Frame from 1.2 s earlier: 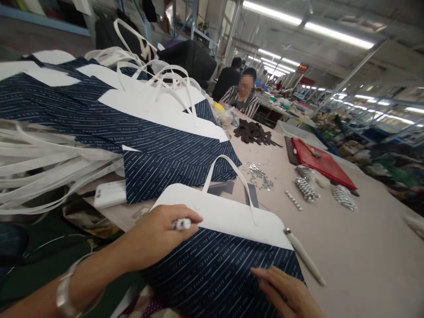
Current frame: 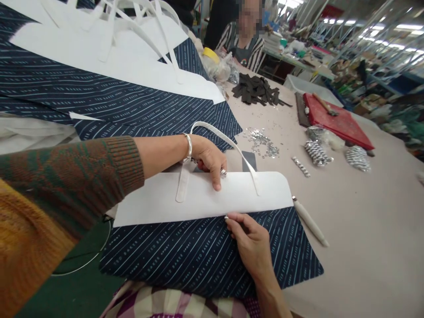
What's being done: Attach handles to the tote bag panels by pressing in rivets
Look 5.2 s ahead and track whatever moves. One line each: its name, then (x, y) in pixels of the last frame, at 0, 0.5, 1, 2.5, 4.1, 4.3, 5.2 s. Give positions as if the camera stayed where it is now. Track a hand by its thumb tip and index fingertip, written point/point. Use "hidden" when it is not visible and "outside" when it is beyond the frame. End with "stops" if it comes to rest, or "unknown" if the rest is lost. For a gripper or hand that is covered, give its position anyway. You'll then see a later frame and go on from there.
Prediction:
navy and white tote bag panel with handle: (207, 230) (206, 225) (206, 217) hidden (225, 205) (225, 208) (228, 209)
short stack of silver rivets: (223, 173) (227, 170) (226, 172) hidden (238, 261) (239, 267) (232, 244)
left hand: (216, 193)/(216, 187) (221, 198)/(225, 202) (225, 199)/(222, 202) unknown
right hand: (229, 219)/(225, 217) (226, 218)/(221, 217) (227, 216)/(226, 221) (336, 181)/(329, 183) (243, 207)/(243, 214) (243, 207)/(243, 214) (244, 207)/(241, 211)

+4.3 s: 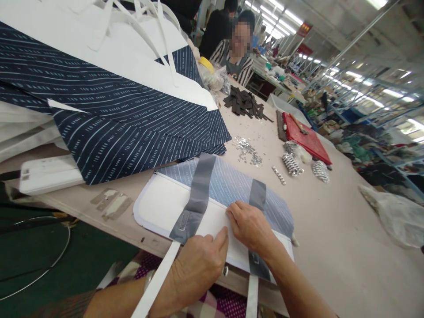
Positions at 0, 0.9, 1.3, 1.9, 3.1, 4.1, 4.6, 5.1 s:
navy and white tote bag panel with handle: (217, 212) (216, 211) (218, 208) (217, 208) hidden (211, 205) stops
white-handled hand tool: (295, 240) (295, 240) (295, 240) hidden (353, 258) (247, 205) (249, 202) hidden
short stack of silver rivets: (225, 270) (219, 247) (216, 237) (215, 236) hidden (218, 237) stops
right hand: (230, 212)/(230, 218) (231, 211)/(229, 215) (239, 205)/(237, 202) (288, 232)/(287, 217) (367, 239)/(348, 254) (266, 195)/(261, 203) (265, 194)/(258, 201) unknown

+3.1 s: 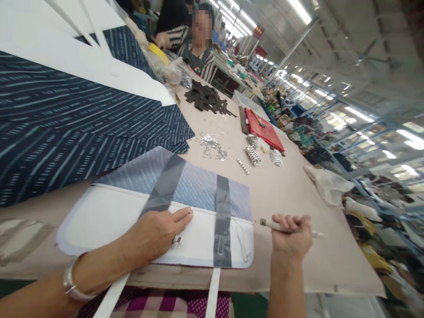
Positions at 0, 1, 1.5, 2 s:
white-handled hand tool: (290, 228) (206, 204) (205, 201) hidden
right hand: (300, 209)/(290, 224) (225, 188)/(221, 196) (222, 188)/(216, 196) unknown

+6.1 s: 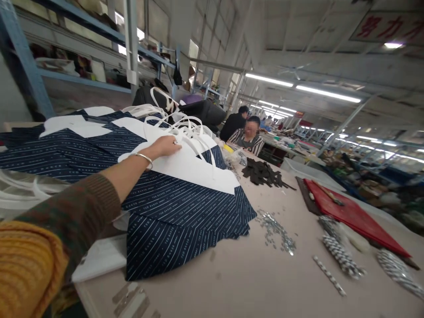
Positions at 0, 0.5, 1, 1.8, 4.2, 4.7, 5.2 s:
navy and white tote bag panel with handle: hidden (306, 258) outside outside (233, 317) outside outside
white-handled hand tool: hidden hidden outside outside outside (272, 246) (279, 244)
short stack of silver rivets: hidden hidden (236, 273) (261, 315) hidden hidden hidden

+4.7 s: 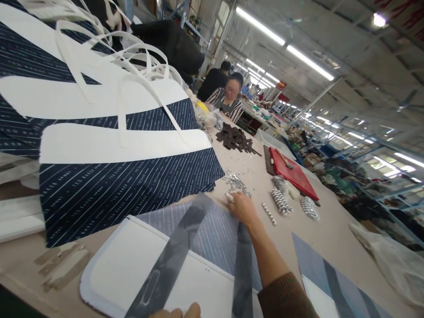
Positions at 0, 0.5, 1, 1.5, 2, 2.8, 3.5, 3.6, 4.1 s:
navy and white tote bag panel with handle: (187, 261) (189, 267) (191, 273) (192, 274) (192, 274) (195, 263) stops
white-handled hand tool: (231, 199) (237, 197) (229, 268) (230, 266) (226, 264) (222, 276) (220, 279) (220, 279) (224, 264)
right hand: (227, 201)/(231, 200) (229, 200)/(232, 206) (209, 266)/(210, 274) (213, 266)/(212, 268) (213, 270)/(210, 275) (215, 276)/(216, 285) (215, 279)/(215, 289) (215, 280)/(217, 291) (213, 272)/(213, 277)

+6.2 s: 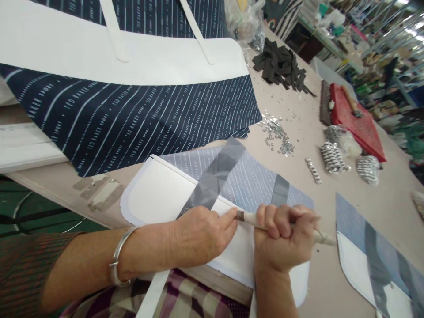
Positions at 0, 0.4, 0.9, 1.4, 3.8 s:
navy and white tote bag panel with handle: (381, 263) (381, 263) (381, 263) (381, 263) (391, 272)
navy and white tote bag panel with handle: (219, 205) (219, 206) (219, 206) (217, 209) outside
white-handled hand tool: (284, 227) (283, 231) (271, 237) (231, 198) outside
left hand: (226, 233)/(237, 222) (226, 231)/(237, 221) (226, 230)/(229, 227) (218, 232)/(222, 235) (251, 230)/(247, 233)
right hand: (308, 210)/(294, 216) (316, 220)/(298, 222) (255, 215)/(245, 222) (209, 185)/(208, 197) (386, 288)/(375, 278)

